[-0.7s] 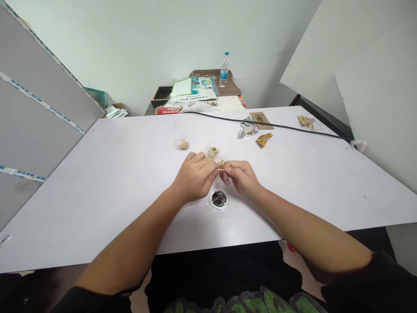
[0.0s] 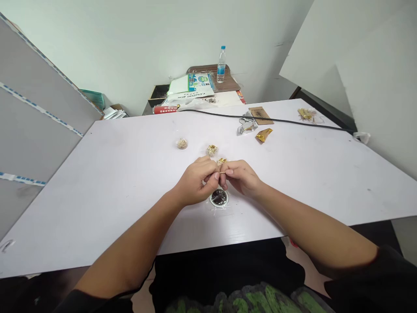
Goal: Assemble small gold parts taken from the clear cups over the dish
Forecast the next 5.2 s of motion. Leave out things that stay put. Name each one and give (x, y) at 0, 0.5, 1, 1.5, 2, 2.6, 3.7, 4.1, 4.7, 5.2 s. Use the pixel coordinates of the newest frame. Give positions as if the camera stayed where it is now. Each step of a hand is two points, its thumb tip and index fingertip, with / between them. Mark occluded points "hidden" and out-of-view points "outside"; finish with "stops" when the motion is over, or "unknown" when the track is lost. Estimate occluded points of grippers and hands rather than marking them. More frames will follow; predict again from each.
thin gold pin: (222, 173) (222, 173) (223, 172) (223, 173) (223, 172) (222, 169) (244, 131) (242, 132) (243, 131) (230, 138)
left hand: (218, 174)/(218, 185) (219, 174)/(218, 186) (220, 173)/(221, 187) (221, 174)/(220, 187) (220, 175)/(218, 186) (219, 171)/(219, 182) (200, 154)/(203, 156) (224, 155)/(223, 158) (220, 155)/(223, 158) (218, 139)/(216, 140)
right hand: (224, 171)/(224, 184) (224, 172)/(223, 185) (224, 172)/(225, 186) (225, 172)/(226, 184) (224, 173)/(229, 187) (225, 168)/(226, 180) (246, 133)/(244, 132) (246, 134)/(240, 134) (247, 132)/(241, 133) (236, 143)/(229, 141)

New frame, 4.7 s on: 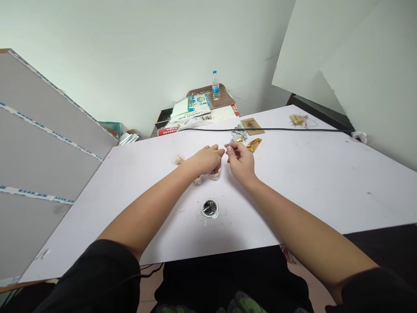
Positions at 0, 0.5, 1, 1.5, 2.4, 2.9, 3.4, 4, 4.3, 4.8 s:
thin gold pin: (225, 146) (212, 154) (201, 176) (198, 180) (199, 180) (198, 178) (198, 179) stops
tiny gold fitting: hidden (199, 158) (198, 177) (195, 180) (197, 180) (197, 179) hidden hidden hidden hidden
left hand: (211, 168)/(214, 171) (198, 157)/(199, 158) (196, 175)/(194, 175) (195, 179)/(194, 180) (197, 178)/(196, 181) (194, 176)/(196, 181) (196, 173)/(198, 186) (197, 176)/(194, 188) stops
right hand: (228, 147)/(225, 148) (217, 158)/(212, 156) (204, 177)/(200, 177) (199, 183)/(197, 183) (201, 182)/(198, 183) (203, 179)/(198, 180) (204, 179)/(203, 182) (202, 182)/(202, 184) (202, 182)/(202, 185) (204, 182)/(204, 187)

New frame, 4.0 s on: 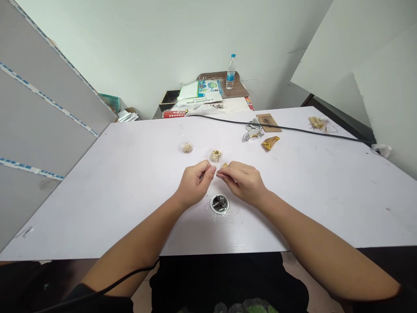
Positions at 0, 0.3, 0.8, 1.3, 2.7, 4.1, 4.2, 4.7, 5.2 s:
left hand: (214, 168)/(208, 180) (215, 170)/(207, 181) (215, 171)/(207, 182) (216, 171)/(206, 182) (215, 172)/(214, 172) (215, 173)/(213, 175) (215, 175)/(214, 177) stops

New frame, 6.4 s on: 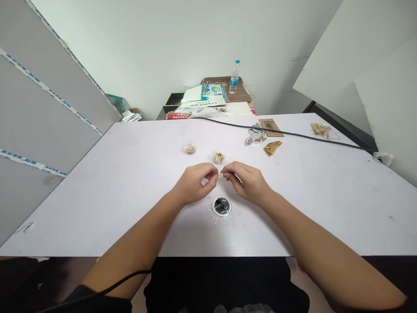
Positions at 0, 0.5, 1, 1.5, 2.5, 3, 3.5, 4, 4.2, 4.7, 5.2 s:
left hand: (214, 177)/(215, 180) (215, 176)/(214, 180) (215, 176)/(214, 180) (214, 176)/(215, 181) (215, 177)/(215, 182) (216, 176)/(217, 178) (215, 177)/(218, 180) (217, 177)/(218, 183) (218, 178)/(219, 182) (216, 180)/(215, 186) (217, 180)/(212, 189)
right hand: (229, 174)/(223, 177) (228, 173)/(225, 178) (225, 174)/(224, 178) (227, 175)/(224, 179) (225, 176)/(223, 182) (226, 175)/(223, 177) (226, 175)/(223, 179) (228, 180)/(228, 185) (229, 180)/(234, 188) (229, 180)/(229, 186) (226, 180)/(228, 187)

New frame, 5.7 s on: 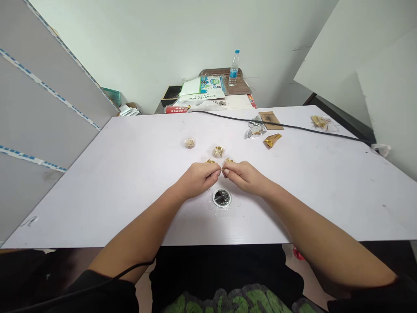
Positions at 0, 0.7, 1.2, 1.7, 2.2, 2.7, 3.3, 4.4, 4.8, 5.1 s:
thin gold pin: (222, 170) (221, 169) (221, 169) (220, 169) (209, 135) (185, 128) hidden hidden hidden hidden
left hand: (217, 171)/(212, 180) (216, 171)/(217, 177) (216, 172)/(216, 178) (213, 172)/(215, 177) (205, 136)/(205, 139) (183, 130)/(181, 135) (194, 135)/(195, 139) (223, 150)/(223, 152) (225, 163)/(228, 163) (228, 163)/(230, 162)
right hand: (226, 172)/(228, 179) (225, 171)/(228, 179) (224, 171)/(228, 179) (224, 171)/(225, 178) (240, 151)/(237, 154) (237, 154)/(235, 157) (238, 152)/(235, 156) (244, 146)/(239, 142) stops

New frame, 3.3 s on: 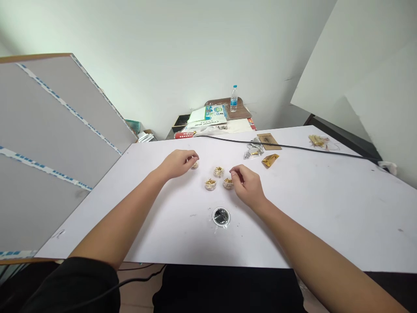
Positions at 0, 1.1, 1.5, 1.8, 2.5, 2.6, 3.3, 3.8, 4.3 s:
clear cup of gold parts: (210, 184) (210, 184) (210, 184) (210, 184) (210, 184) (210, 184) (210, 184) (206, 185) (198, 186)
left hand: (195, 159)/(197, 161) (220, 171)/(221, 173) (225, 182)/(228, 182) (227, 182)/(230, 181) (225, 183)/(227, 185) (228, 183)/(229, 184) (215, 160)/(214, 160) (203, 179)/(204, 181) (197, 175)/(199, 177)
right hand: (233, 173)/(231, 176) (238, 167)/(236, 163) stops

